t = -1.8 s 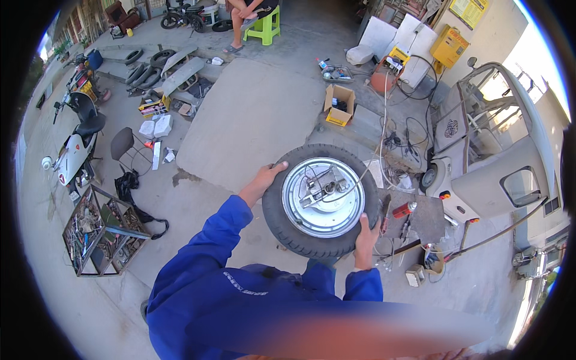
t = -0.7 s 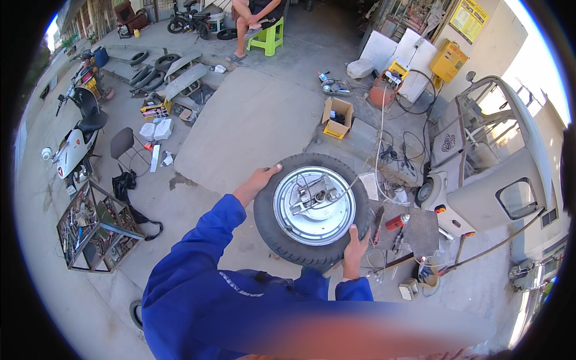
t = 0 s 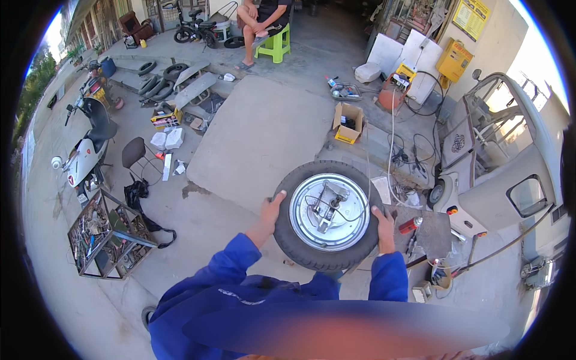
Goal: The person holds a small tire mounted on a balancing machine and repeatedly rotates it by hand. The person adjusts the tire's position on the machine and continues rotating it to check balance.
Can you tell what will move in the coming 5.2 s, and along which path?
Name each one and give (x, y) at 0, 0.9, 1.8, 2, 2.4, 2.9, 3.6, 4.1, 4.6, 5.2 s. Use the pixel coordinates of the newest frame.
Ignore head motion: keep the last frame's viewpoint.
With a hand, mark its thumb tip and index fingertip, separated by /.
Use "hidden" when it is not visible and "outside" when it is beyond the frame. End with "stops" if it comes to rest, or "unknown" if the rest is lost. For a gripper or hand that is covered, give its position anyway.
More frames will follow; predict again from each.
left hand: (283, 190)/(279, 199) (289, 216)/(279, 222) (274, 200)/(277, 205) (272, 201)/(275, 206) (294, 164)/(294, 174) (274, 224)/(277, 226) (280, 173)/(282, 183) (271, 196)/(276, 200) (274, 184)/(279, 191) (273, 188)/(270, 189)
right hand: (374, 207)/(377, 203) (369, 184)/(371, 180) (373, 211)/(373, 209) (371, 203)/(374, 201) (354, 245)/(365, 250) (361, 182)/(363, 179) (360, 231)/(372, 231) (367, 205)/(374, 200) (368, 217)/(376, 214) (362, 232)/(387, 231)

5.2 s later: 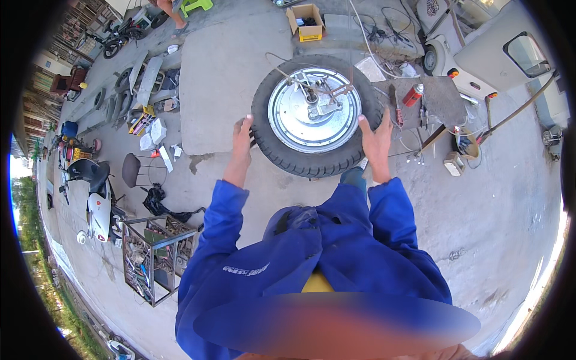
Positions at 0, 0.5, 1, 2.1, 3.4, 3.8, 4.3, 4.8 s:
left hand: (248, 115)/(250, 118) (265, 131)/(260, 137) (260, 103)/(243, 98) (253, 130)/(261, 130) (257, 137)/(266, 137) (259, 85)/(267, 94) (264, 146)/(264, 152) (279, 99)/(262, 85)
right hand: (361, 118)/(388, 108) (357, 94)/(367, 76) (349, 93)/(373, 82) (346, 82)/(354, 69) (348, 75)/(352, 69) (361, 126)/(378, 122) (343, 67)/(356, 58) (364, 108)/(374, 92)

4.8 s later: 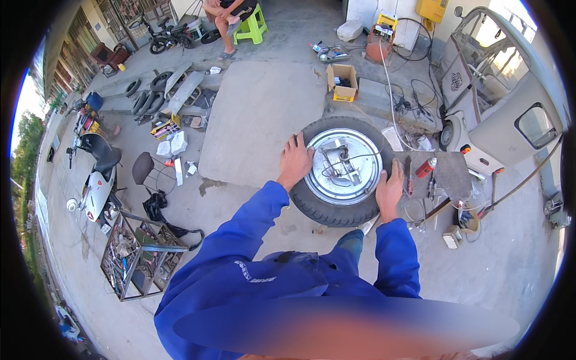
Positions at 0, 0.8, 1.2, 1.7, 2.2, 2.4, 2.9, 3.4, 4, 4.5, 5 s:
left hand: (311, 150)/(299, 133) (310, 147)/(302, 132) (306, 146)/(299, 131) (303, 146)/(295, 132) (301, 145)/(294, 131) (301, 145)/(293, 131) (301, 145)/(294, 132) (305, 145)/(296, 131) (307, 145)/(298, 131) (310, 145)/(301, 131) (312, 146)/(301, 131)

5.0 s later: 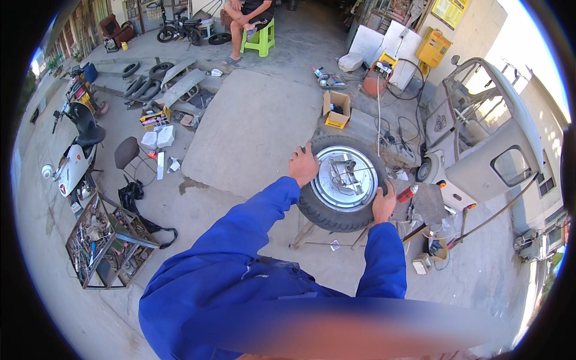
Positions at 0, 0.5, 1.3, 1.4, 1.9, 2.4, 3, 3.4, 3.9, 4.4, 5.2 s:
left hand: (315, 159)/(307, 144) (315, 159)/(308, 145) (315, 159)/(307, 144) (315, 160)/(307, 145) (315, 160)/(307, 145) (313, 159)/(306, 144) (300, 148)/(290, 138) (332, 88)/(335, 80) (321, 78)/(339, 78) (334, 80)/(344, 93) (354, 111)/(354, 121)
right hand: (381, 188)/(386, 181) (381, 188)/(387, 181) (381, 188)/(386, 181) (381, 188)/(386, 181) (381, 189)/(386, 181) (381, 189)/(386, 181) (371, 186)/(378, 179) stops

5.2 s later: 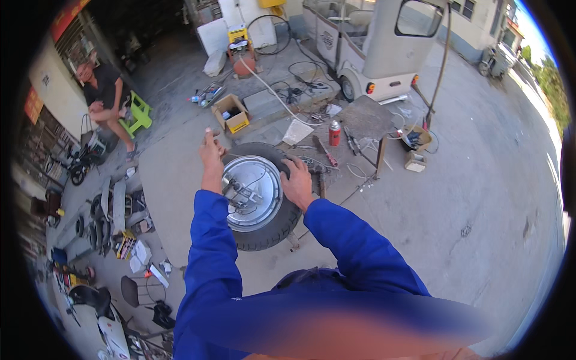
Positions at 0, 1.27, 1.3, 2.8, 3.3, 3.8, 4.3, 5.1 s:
left hand: (208, 129)/(219, 133) (216, 183)/(219, 185) (216, 183)/(219, 184) (225, 186)/(208, 177) (227, 186)/(209, 177) (230, 188)/(213, 177) (219, 185)/(205, 174) (221, 187)/(206, 175)
right hand: (283, 174)/(284, 161) (285, 170)/(286, 157) (285, 169)/(286, 156) (296, 166)/(298, 152) (300, 153)/(307, 145) (258, 142)/(271, 148) (247, 144)/(260, 147) (398, 117)/(534, 134)

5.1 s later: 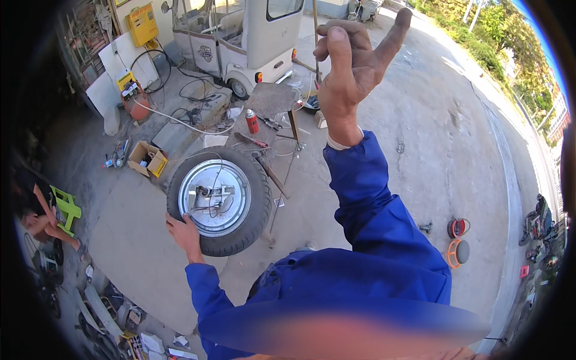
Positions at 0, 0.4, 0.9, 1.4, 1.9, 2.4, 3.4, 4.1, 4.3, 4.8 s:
right hand: (337, 30)/(401, 17) (247, 95)/(244, 61) (239, 157)/(242, 136) (237, 159)/(244, 143) stops

